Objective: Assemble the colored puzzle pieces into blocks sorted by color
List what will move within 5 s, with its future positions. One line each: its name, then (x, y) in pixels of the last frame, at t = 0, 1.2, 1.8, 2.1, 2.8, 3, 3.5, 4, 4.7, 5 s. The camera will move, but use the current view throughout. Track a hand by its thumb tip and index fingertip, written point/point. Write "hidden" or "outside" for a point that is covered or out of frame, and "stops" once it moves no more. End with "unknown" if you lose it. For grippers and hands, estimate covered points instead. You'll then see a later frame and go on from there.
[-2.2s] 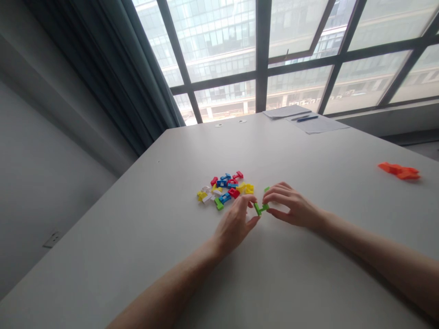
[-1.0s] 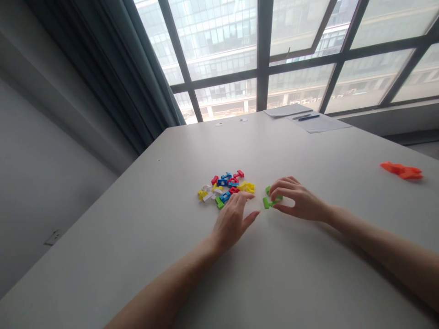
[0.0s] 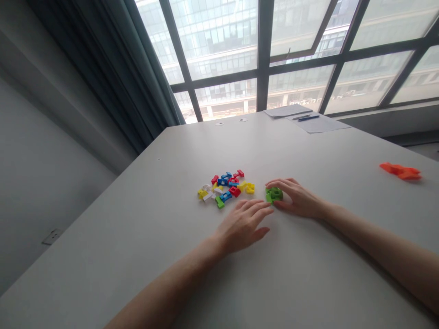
green puzzle piece: (219, 202) (219, 202) (220, 202) (220, 202) (247, 202) (251, 207) (250, 209) (258, 208) hidden hidden
left hand: (268, 227)/(274, 212) (269, 231)/(273, 211) (238, 204)/(237, 195) (220, 206)/(217, 197) (247, 209)/(245, 198) (253, 213)/(250, 205) (251, 213)/(250, 208) (257, 211)/(261, 205) (251, 210)/(256, 204) (250, 210)/(256, 204)
right hand: (275, 202)/(267, 191) (278, 194)/(271, 188) (280, 188)/(273, 182) (280, 189)/(273, 183) (276, 195)/(268, 190) (271, 205)/(264, 202) (270, 207)/(263, 206) (267, 211)/(262, 207) (278, 181)/(275, 181) (275, 192)/(269, 182)

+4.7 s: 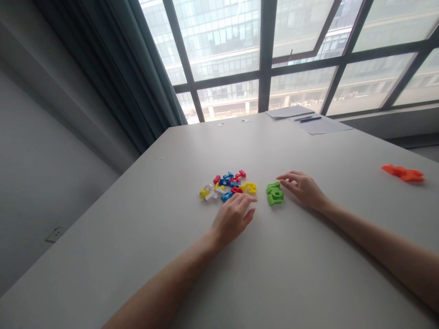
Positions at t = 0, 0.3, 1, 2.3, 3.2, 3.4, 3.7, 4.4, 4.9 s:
green puzzle block: (275, 194) (274, 193) (275, 194) (275, 194) (275, 193) (275, 193) (275, 193) (275, 194) (286, 195)
right hand: (279, 182)/(276, 182) (277, 193)/(270, 183) (276, 204)/(268, 184) (277, 203)/(267, 184) (287, 181)/(282, 179) (286, 181)/(281, 179) (286, 181)/(282, 178) (277, 199)/(271, 182) (291, 203)/(275, 184)

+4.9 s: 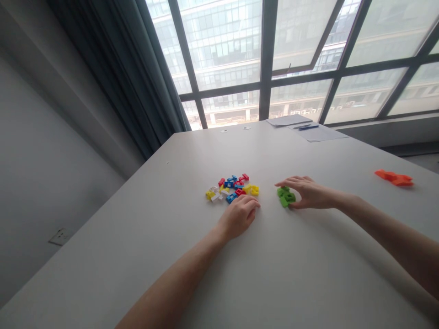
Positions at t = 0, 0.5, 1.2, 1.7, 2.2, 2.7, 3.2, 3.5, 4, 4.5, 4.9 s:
green puzzle block: (286, 196) (326, 189) (374, 179) stops
yellow puzzle piece: (254, 191) (254, 191) (254, 191) (254, 191) (254, 190) (262, 197) (264, 193) (257, 199) (258, 200) (274, 184) (273, 185)
left hand: (254, 210)/(261, 210) (254, 210)/(262, 210) (254, 210)/(261, 209) (243, 202)/(249, 196) (243, 201)/(248, 187) (248, 203)/(253, 191) (257, 208)/(254, 197) (258, 205)/(253, 200) (257, 206)/(254, 200) (246, 202)/(248, 192) (224, 191)/(223, 181)

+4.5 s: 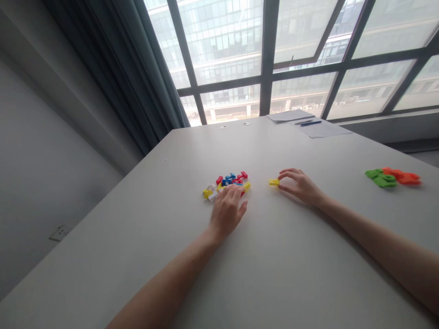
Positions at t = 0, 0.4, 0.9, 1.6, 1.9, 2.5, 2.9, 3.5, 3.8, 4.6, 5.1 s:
yellow puzzle piece: (206, 193) (206, 192) (206, 192) (217, 179) (255, 208) (256, 211) (255, 205) (259, 208) (269, 186) (279, 177) (282, 177)
left hand: (244, 201)/(247, 191) (222, 189)/(221, 178) (209, 197)/(205, 190) (217, 184)/(214, 177) (257, 215)/(250, 205) (255, 215)/(248, 210) (252, 209)/(248, 207) (255, 211)/(251, 208) (249, 207)/(252, 198) (245, 207)/(248, 193) (248, 209)/(249, 192)
right hand: (279, 185)/(278, 181) (278, 186)/(276, 180) (278, 183)/(276, 177) (279, 182)/(276, 178) (277, 187)/(271, 185) (276, 190)/(270, 189) (265, 211)/(258, 201) (262, 216)/(257, 207) (274, 192)/(270, 182) (284, 179)/(282, 174) (284, 178)/(281, 172)

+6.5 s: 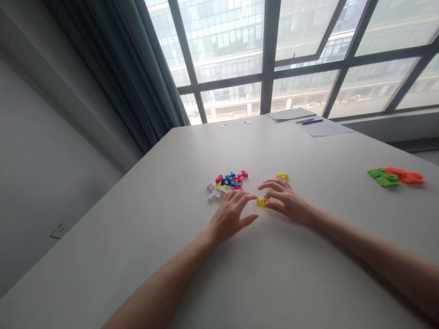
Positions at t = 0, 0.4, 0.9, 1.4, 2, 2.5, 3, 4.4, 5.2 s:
yellow puzzle piece: (262, 202) (257, 206) (268, 196) (268, 199) (268, 199) (268, 199) (268, 199) (268, 199) (260, 192)
yellow puzzle piece: (222, 186) (222, 186) (222, 186) (222, 186) (224, 189) (225, 189) (223, 186) (261, 220) (261, 220)
left hand: (257, 215)/(257, 201) (255, 210)/(254, 203) (239, 199)/(243, 193) (219, 189)/(217, 185) (220, 190)/(224, 185) (220, 193)/(225, 188) (221, 189)/(221, 185) (264, 202)/(266, 194) (257, 196)/(257, 191)
right hand: (266, 206)/(264, 206) (261, 210)/(258, 206) (273, 198)/(271, 195) (272, 201)/(272, 197) (272, 199)/(271, 197) (271, 198)/(270, 197) (271, 196)/(270, 196) (278, 183)/(276, 181) (274, 187)/(272, 183)

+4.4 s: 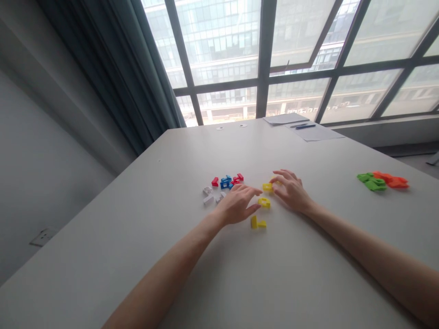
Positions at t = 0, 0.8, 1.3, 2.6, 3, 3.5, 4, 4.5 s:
yellow puzzle piece: (268, 187) (264, 188) (261, 199) (261, 197) stops
yellow puzzle piece: (276, 180) (276, 180) (276, 180) (276, 180) (276, 180) (276, 180) (276, 180) (268, 186)
yellow puzzle piece: (264, 202) (256, 196) (256, 197) (258, 196) stops
left hand: (259, 206)/(262, 198) (253, 200)/(252, 194) (246, 203)/(255, 188) (259, 206)/(256, 191) (259, 206)/(256, 191) stops
right hand: (273, 187)/(271, 185) (269, 191)/(267, 187) (265, 203)/(264, 196) (265, 203)/(260, 193) (265, 203)/(260, 192) (266, 201)/(261, 190) (280, 182)/(279, 178) (272, 188)/(269, 184)

